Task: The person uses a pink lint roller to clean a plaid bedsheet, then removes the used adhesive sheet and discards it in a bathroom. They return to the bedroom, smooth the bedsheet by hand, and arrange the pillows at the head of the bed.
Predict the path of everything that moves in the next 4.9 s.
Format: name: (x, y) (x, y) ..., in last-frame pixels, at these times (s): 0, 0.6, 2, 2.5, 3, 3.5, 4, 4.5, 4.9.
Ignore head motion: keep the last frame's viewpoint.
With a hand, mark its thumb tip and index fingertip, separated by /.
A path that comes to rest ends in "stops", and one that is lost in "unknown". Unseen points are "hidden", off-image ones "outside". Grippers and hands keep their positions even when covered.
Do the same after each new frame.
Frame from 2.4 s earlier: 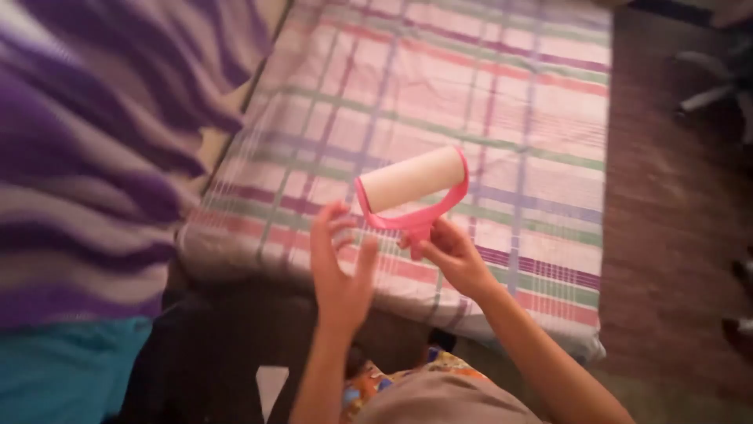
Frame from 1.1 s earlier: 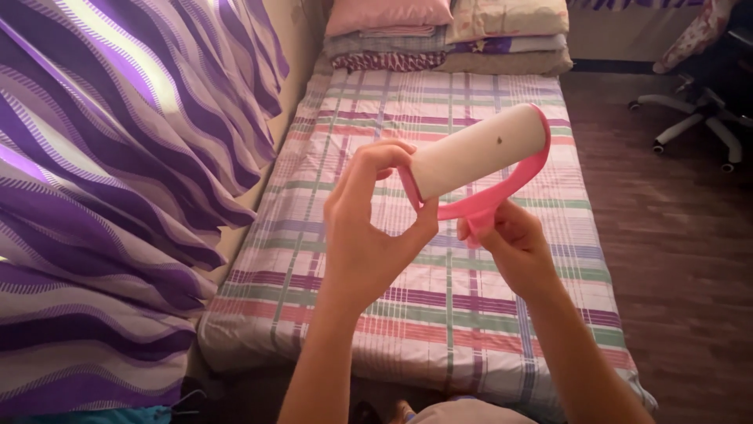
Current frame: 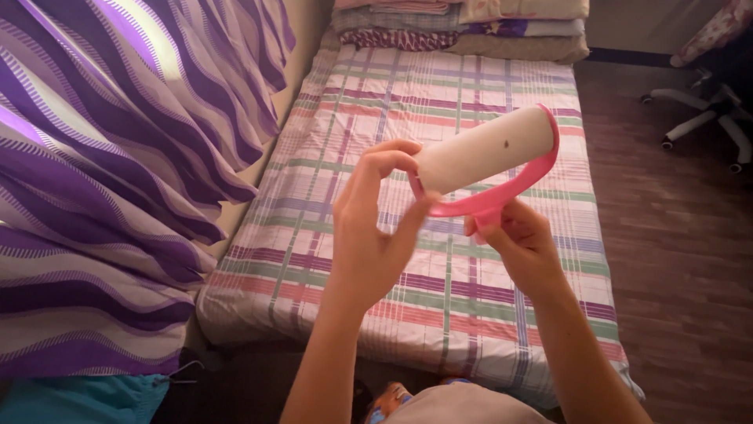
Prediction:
pink lint roller: (485, 165) (478, 151) (392, 205) (295, 295) (273, 336) (339, 300) (484, 317) (569, 345) (566, 308)
white adhesive lint sheet: hidden (460, 147) (309, 257) (277, 358) (259, 422) outside outside hidden hidden
left hand: (435, 190)/(416, 171) (408, 177)/(405, 192) (237, 261)/(243, 262) (243, 394)/(250, 394) outside (274, 400)/(281, 396) (384, 312)/(385, 307) (456, 314)/(454, 314) (497, 305)/(493, 305)
right hand: (478, 223)/(471, 221) (487, 204)/(476, 192) (406, 241)/(410, 221) (317, 318)/(319, 302) (290, 354)/(296, 341) (344, 323)/(356, 306) (489, 342)/(499, 332) (574, 365)/(574, 357) (568, 322)/(569, 317)

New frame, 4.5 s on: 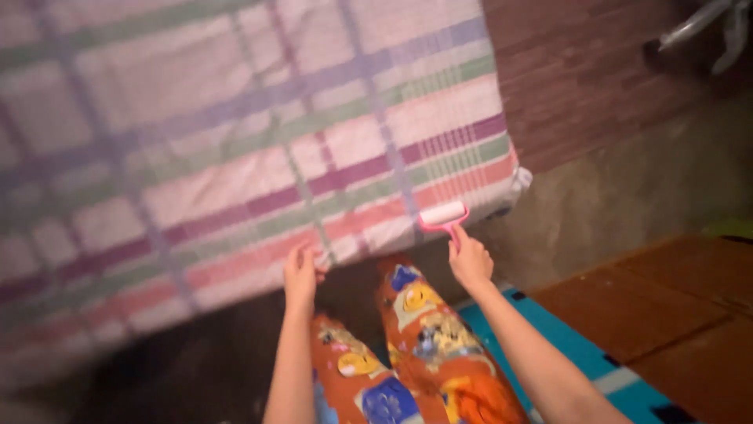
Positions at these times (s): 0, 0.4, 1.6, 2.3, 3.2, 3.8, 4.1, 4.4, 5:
pink lint roller: (445, 218) (435, 161) (389, 39) (370, 12) (435, 27) (472, 178) (440, 13) outside (419, 13)
left hand: (310, 249)/(310, 244) (355, 207)/(352, 202) (365, 160)/(364, 156) (351, 148)/(351, 145) (366, 142)/(364, 139) (370, 133)/(369, 131) (370, 113)/(367, 111) (350, 55)/(343, 49) (308, 71)/(271, 57)
right hand: (453, 243)/(453, 228) (440, 183)/(440, 170) (389, 67)/(387, 47) (378, 38)/(378, 10) (433, 55)/(439, 39) (479, 201)/(480, 189) (445, 40)/(445, 23) outside (433, 40)/(425, 22)

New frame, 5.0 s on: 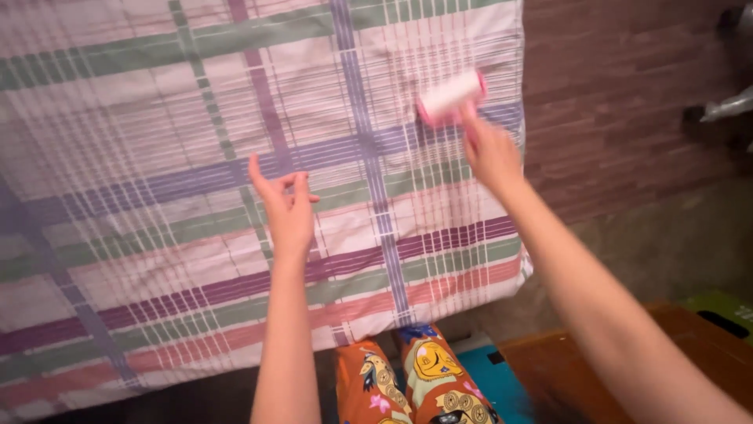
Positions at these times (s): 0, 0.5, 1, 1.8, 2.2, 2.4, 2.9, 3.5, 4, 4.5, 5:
pink lint roller: (453, 99) (491, 203) (268, 170) (326, 207) (317, 229) (435, 207) (277, 250) (522, 221) (251, 279) (504, 240) (247, 250)
left hand: (299, 177)/(250, 156) (254, 230)/(208, 213) (236, 275)/(198, 260) (216, 284)/(181, 269) (214, 297)/(178, 282) (221, 291)/(184, 276) (233, 297)/(230, 284) (230, 306)/(229, 292) (225, 301)/(224, 289) (234, 290)/(239, 275) (227, 281)/(229, 269)
right hand: (465, 137)/(459, 112) (515, 238)/(502, 214) (303, 186)/(274, 178) (378, 209)/(352, 210) (352, 238)/(330, 237) (474, 217)/(450, 213) (306, 269)/(289, 264) (559, 246)/(546, 233) (276, 292)/(255, 289) (541, 264)/(513, 246) (270, 260)/(276, 258)

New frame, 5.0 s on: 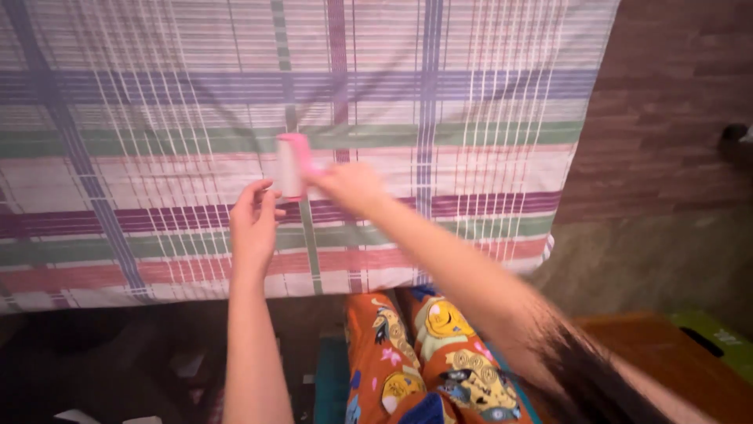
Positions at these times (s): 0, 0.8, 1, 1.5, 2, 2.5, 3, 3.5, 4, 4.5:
pink lint roller: (294, 166) (495, 156) (386, 135) (430, 118) (582, 120) (281, 117) (583, 80) (281, 46) (566, 108) outside
left hand: (271, 193)/(273, 181) (311, 154)/(312, 141) (310, 154)/(313, 140) (298, 162)/(294, 146) (320, 168)/(320, 156) (312, 172)/(310, 157) (336, 165)/(336, 151) (316, 172)/(317, 157) (339, 165)/(337, 150) (338, 164)/(339, 153)
right hand: (318, 180)/(319, 183) (534, 179)/(508, 167) (416, 156)/(389, 143) (465, 137)/(445, 124) (620, 146)/(599, 122) (314, 122)/(298, 124) (627, 105)/(639, 98) (320, 64)/(289, 60) (594, 150)/(585, 121) (446, 12)/outside

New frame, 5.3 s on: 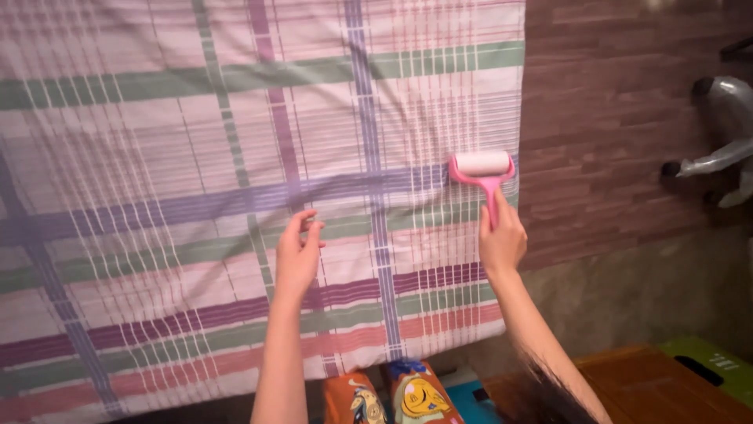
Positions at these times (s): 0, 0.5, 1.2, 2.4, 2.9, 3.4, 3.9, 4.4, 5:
pink lint roller: (482, 171) (491, 15) (473, 187) (444, 254) (385, 191) (429, 301) (315, 179) (392, 334) (317, 264)
left hand: (316, 226)/(316, 212) (317, 168)/(319, 152) (354, 225)/(355, 208) (314, 291)/(302, 264) (300, 301)/(286, 277) (280, 304)/(267, 281) (261, 312)/(257, 289) (239, 323)/(228, 303) (226, 365)/(212, 345)
right hand: (484, 210)/(495, 190) (500, 53)/(508, 25) (475, 224)/(482, 205) (440, 290)/(447, 269) (399, 222)/(390, 198) (441, 339)/(438, 311) (342, 206)/(321, 184) (407, 372)/(399, 344) (336, 296)/(320, 272)

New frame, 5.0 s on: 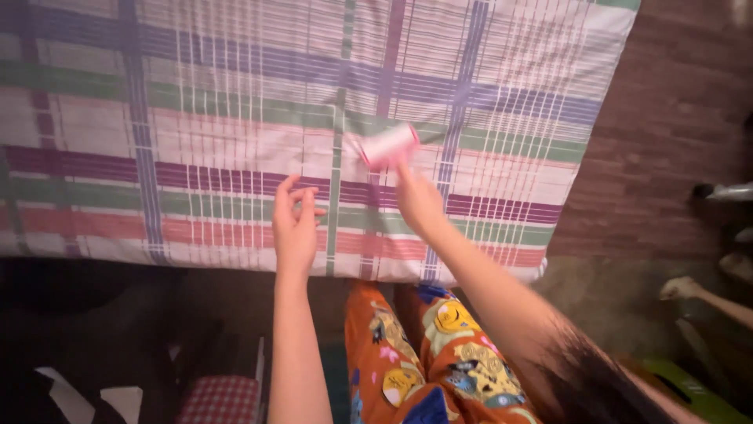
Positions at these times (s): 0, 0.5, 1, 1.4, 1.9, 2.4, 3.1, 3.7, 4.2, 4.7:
pink lint roller: (389, 148) (375, 136) outside (336, 131) outside (351, 164) (383, 111) (254, 71) (540, 159) (321, 88)
left hand: (307, 195)/(295, 175) (243, 127)/(236, 107) (188, 67)/(189, 54) (160, 34)/(159, 19) (184, 66)/(180, 50) (196, 91)/(189, 68) (154, 131)/(146, 109) (105, 121)/(120, 104) (324, 172)/(316, 159) (315, 133)/(288, 107)
right hand: (398, 186)/(391, 157) (390, 171)/(381, 144) outside (340, 172)/(345, 145) outside (373, 200)/(346, 166) (421, 127)/(395, 121) (290, 91)/(260, 78) (580, 180)/(557, 166) (348, 112)/(329, 96)

